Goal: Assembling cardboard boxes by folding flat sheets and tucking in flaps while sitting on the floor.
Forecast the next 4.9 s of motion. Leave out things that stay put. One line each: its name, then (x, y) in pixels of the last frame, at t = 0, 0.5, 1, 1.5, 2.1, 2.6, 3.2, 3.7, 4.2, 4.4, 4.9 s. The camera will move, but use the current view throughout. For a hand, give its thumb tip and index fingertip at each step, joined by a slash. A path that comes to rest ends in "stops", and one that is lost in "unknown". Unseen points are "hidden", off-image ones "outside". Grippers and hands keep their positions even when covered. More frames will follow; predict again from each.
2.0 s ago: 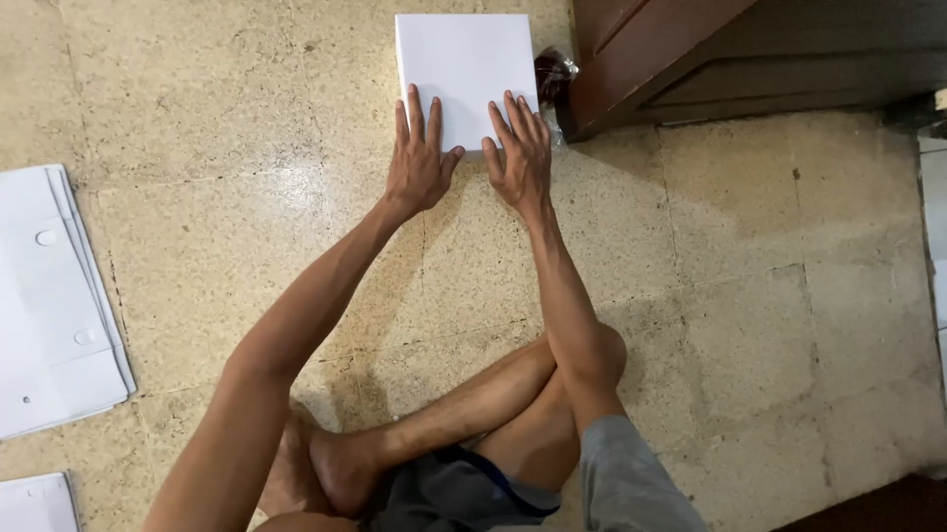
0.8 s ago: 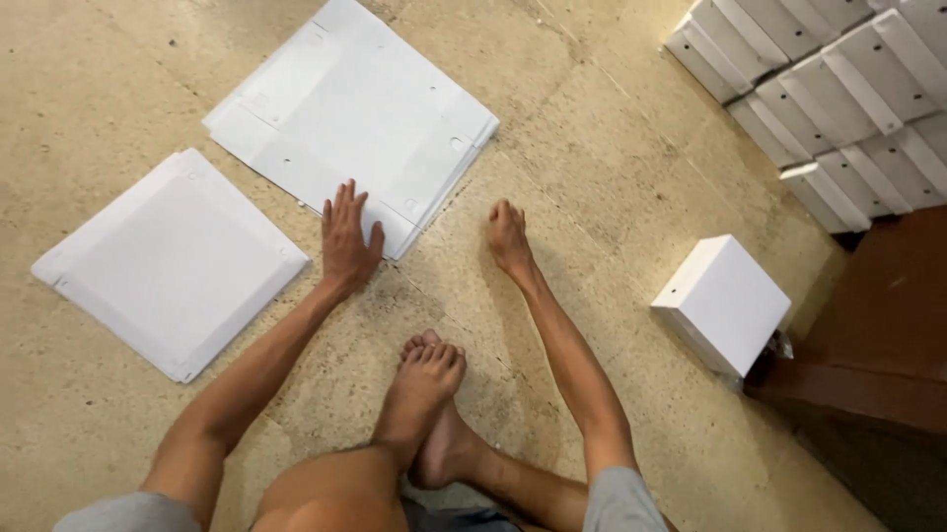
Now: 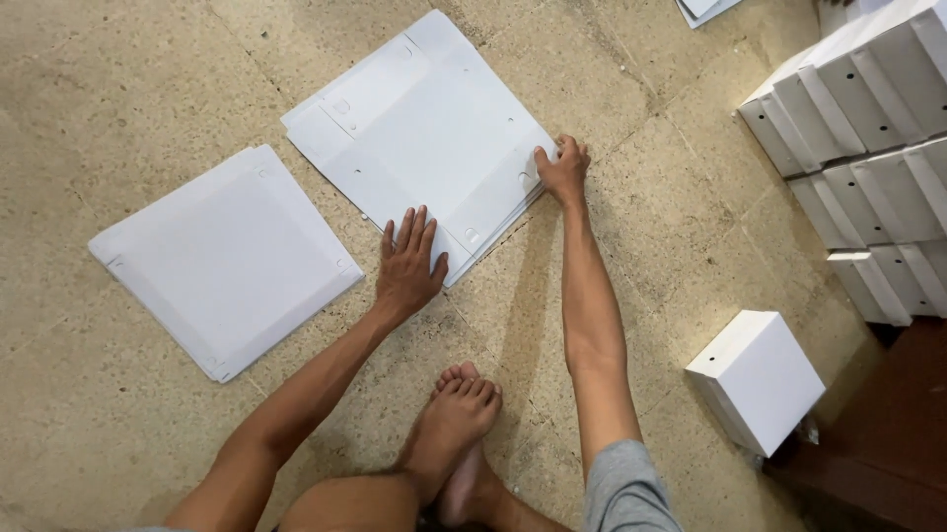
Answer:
die-cut cardboard box blank, white outside and grey inside: (420, 145) (420, 143) (423, 144) (426, 141) (437, 136) (416, 117) (391, 152) (418, 227) (549, 279) (577, 326) (619, 376)
left hand: (443, 254)/(434, 220) (443, 253)/(432, 220) (444, 253)/(434, 219) (445, 254)/(435, 221) (445, 256)/(435, 223) (513, 202)/(465, 141) (415, 171)/(423, 154) (313, 150)/(316, 194) (504, 236)/(479, 242) (533, 226)/(524, 251) (581, 313)/(595, 286)
right hand: (533, 151)/(558, 137) (562, 142)/(555, 141) (567, 134)/(560, 141) (569, 125)/(561, 129) (566, 123)/(561, 129) (522, 112)/(513, 121) (548, 129)/(539, 123) (591, 240)/(591, 231) (691, 338)/(678, 335) (712, 398)/(702, 388) (708, 461)/(724, 450)

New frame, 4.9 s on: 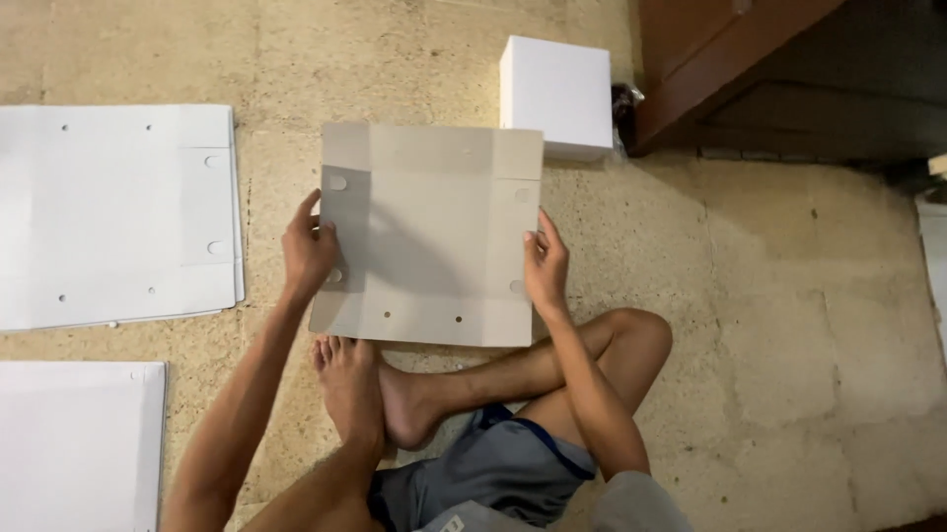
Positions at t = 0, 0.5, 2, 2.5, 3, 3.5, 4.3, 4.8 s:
die-cut cardboard box blank, white outside and grey inside: (431, 233) (435, 238) (410, 254) (420, 267) (423, 273) (422, 273) (418, 273) (408, 271)
left hand: (326, 228)/(317, 193) (343, 222)/(348, 207) (480, 163)/(486, 174) (476, 218)/(475, 206) (484, 234)/(484, 226) (480, 237)/(484, 228) (492, 233)/(488, 219) (489, 265)/(473, 255)
right hand: (526, 236)/(537, 213) (521, 243)/(529, 229) (513, 233)/(506, 241) (508, 223)/(501, 234) (504, 221)/(498, 237) (505, 223)/(500, 238) (501, 218)/(490, 243) (493, 333)/(506, 325)

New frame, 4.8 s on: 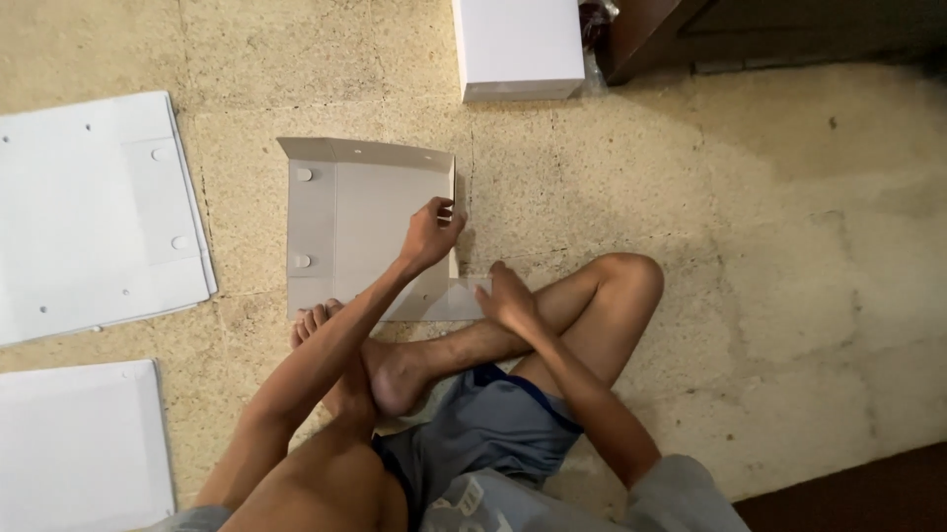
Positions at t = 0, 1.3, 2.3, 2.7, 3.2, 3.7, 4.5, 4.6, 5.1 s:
die-cut cardboard box blank, white outside and grey inside: (382, 233) (374, 218) (371, 216) (370, 213) (371, 213) (368, 211) (385, 214) (396, 222) (401, 246)
left hand: (464, 217)/(450, 207) (475, 204)/(455, 221) (442, 279)/(439, 276) (434, 269)/(432, 273) (439, 273)/(440, 275) (435, 270)/(439, 267) (412, 309)/(419, 304) (401, 323)/(401, 312) (335, 204)/(315, 182)
right hand: (477, 287)/(492, 277) (450, 272)/(459, 278) (449, 260)/(449, 251) (458, 265)/(457, 270) (459, 261)/(453, 269) (453, 260)/(448, 273) (499, 233)/(511, 223) (506, 229)/(525, 214) (387, 202)/(388, 166)

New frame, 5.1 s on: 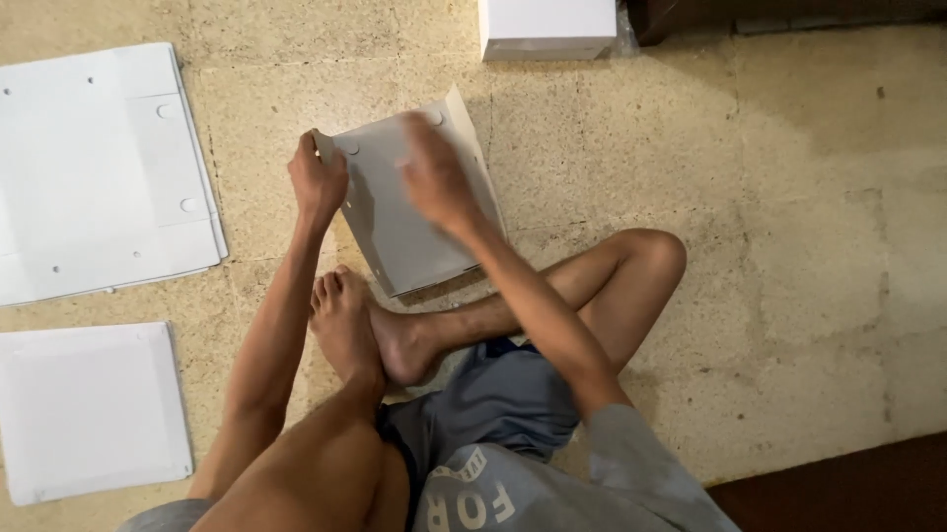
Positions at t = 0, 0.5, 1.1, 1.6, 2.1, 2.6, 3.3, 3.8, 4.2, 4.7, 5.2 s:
die-cut cardboard box blank, white outside and grey inside: (410, 204) (415, 199) (430, 207) (429, 217) (419, 226) (428, 224) (424, 177) (379, 151) (379, 159) stops
left hand: (340, 156)/(317, 131) (347, 147)/(355, 143) (418, 164)/(436, 122) (434, 119)/(446, 130) (366, 165)/(366, 177) (373, 176)/(346, 147) (449, 85)/(449, 89) (444, 158)/(456, 146) (441, 220)/(440, 210) (441, 226)/(438, 222) (434, 221)/(435, 221)
right hand: (398, 157)/(399, 116) (376, 171)/(361, 127) (485, 121)/(478, 115) (474, 134)/(466, 128) (440, 143)/(454, 161) (444, 141)/(470, 103) (497, 148)/(506, 155) (443, 197)/(450, 202) (438, 199)/(448, 211) (442, 205)/(451, 216) (448, 214)/(451, 227)

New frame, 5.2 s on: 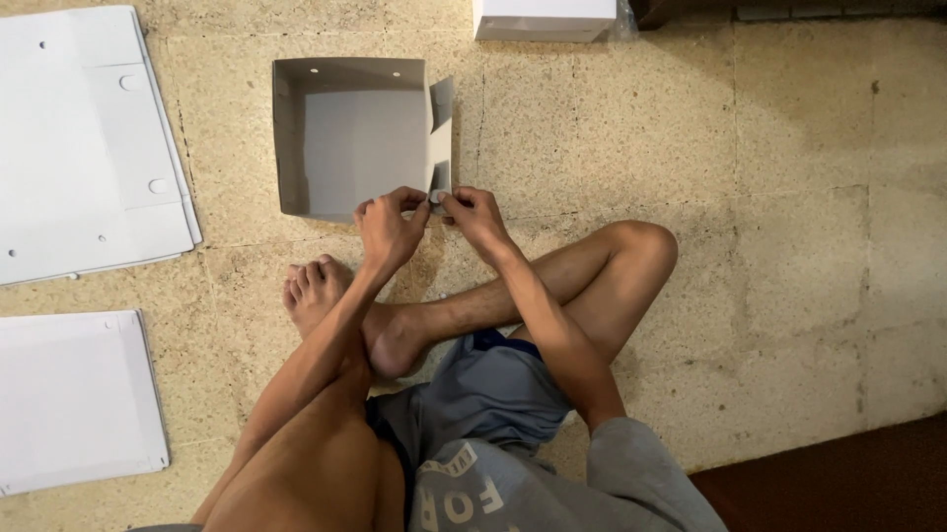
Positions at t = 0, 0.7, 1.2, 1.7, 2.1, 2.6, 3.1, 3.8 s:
die-cut cardboard box blank, white outside and grey inside: (361, 142) (353, 137) (351, 136) (348, 133) (358, 154) (368, 164) stops
left hand: (422, 202)/(422, 202) (420, 206)/(426, 204) (415, 207)/(421, 201) (415, 206)/(421, 189) (419, 217)/(423, 211) (443, 122)/(432, 113) (425, 125)/(424, 128) (430, 128)/(431, 126)
right hand: (437, 195)/(439, 209) (431, 194)/(431, 211) (424, 192)/(431, 213) (429, 189)/(428, 200) (423, 197)/(429, 225) (448, 130)/(445, 142) stops

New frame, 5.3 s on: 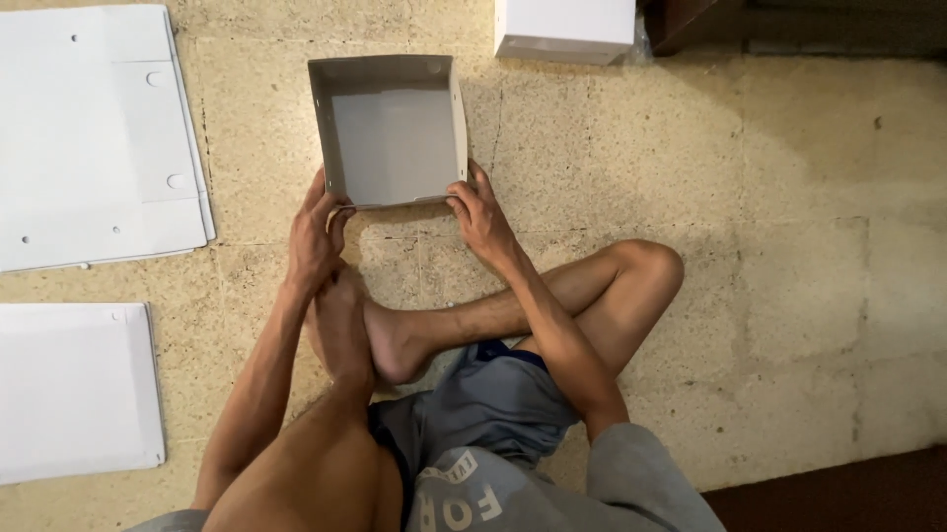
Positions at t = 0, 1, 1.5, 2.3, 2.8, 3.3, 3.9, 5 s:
die-cut cardboard box blank, white outside and grey inside: (391, 134) (388, 127) (387, 128) (391, 128) (369, 129) (378, 132) (412, 176) (416, 172)
left hand: (354, 206)/(354, 203) (343, 200)/(344, 186) (346, 203)/(347, 190) (334, 191)/(275, 166) (337, 202)/(292, 165) (345, 203)/(321, 163) (357, 218)/(345, 213) (355, 136)/(356, 107)
right hand: (447, 197)/(446, 194) (447, 197)/(446, 192) (447, 197)/(448, 193) (408, 228)/(414, 216) (447, 184)/(475, 137) (456, 183)/(456, 164) (472, 225)/(488, 233) (466, 123)/(480, 104)

